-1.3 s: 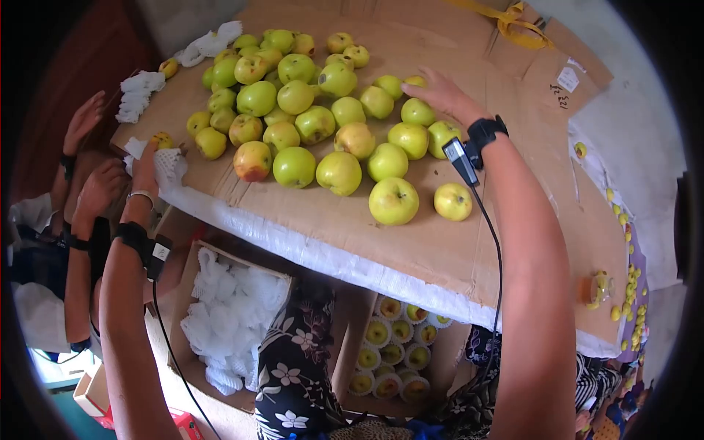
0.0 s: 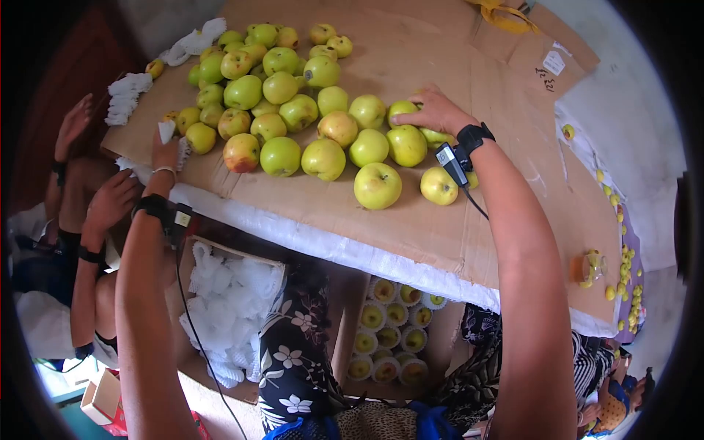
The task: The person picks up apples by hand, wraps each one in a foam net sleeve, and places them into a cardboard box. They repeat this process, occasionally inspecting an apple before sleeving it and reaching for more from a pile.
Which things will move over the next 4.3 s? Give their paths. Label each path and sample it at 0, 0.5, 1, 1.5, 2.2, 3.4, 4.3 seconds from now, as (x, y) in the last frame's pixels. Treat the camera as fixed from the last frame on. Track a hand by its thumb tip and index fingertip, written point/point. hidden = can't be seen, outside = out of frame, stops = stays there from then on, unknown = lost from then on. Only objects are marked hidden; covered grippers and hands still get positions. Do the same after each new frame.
large yellow-green apple: (469, 176) (469, 176) (507, 228) (589, 380) hidden (456, 406) (476, 385)
white foam net sleeve: (173, 143) (158, 175) (343, 403) (406, 424) outside (423, 430) (456, 392)
small red-blushed apple: (422, 97) (436, 124) (436, 124) (436, 124) (436, 124) (436, 124) hidden
left hand: (173, 133)/(162, 122) (166, 165)/(160, 154) (364, 403)/(351, 373) (423, 419)/(422, 408) outside (405, 433)/(419, 421) (443, 393)/(441, 390)
right hand: (396, 123)/(407, 105) (466, 148)/(469, 121) (503, 259)/(522, 218) (607, 388)/(593, 384) unknown

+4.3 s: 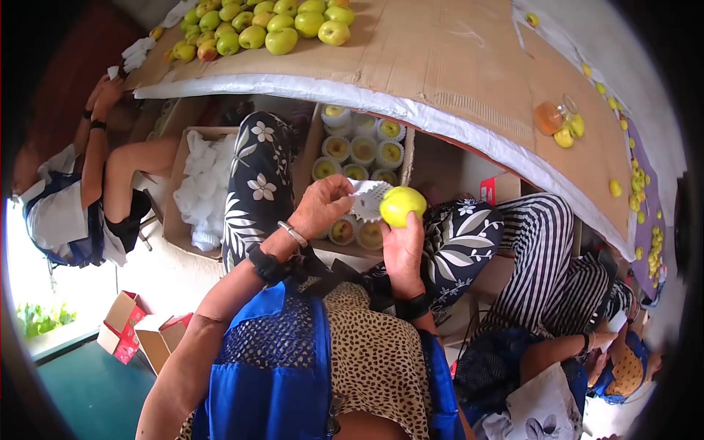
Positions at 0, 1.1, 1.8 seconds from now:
large yellow-green apple: (403, 206) (376, 198) (327, 199)
white foam net sleeve: (368, 200) (369, 181) (328, 185)
left hand: (352, 199)/(350, 196) (351, 205)/(350, 196) (320, 200)/(324, 177)
right hand: (405, 214)/(402, 196) (354, 206)/(396, 182) (318, 214)/(341, 178)

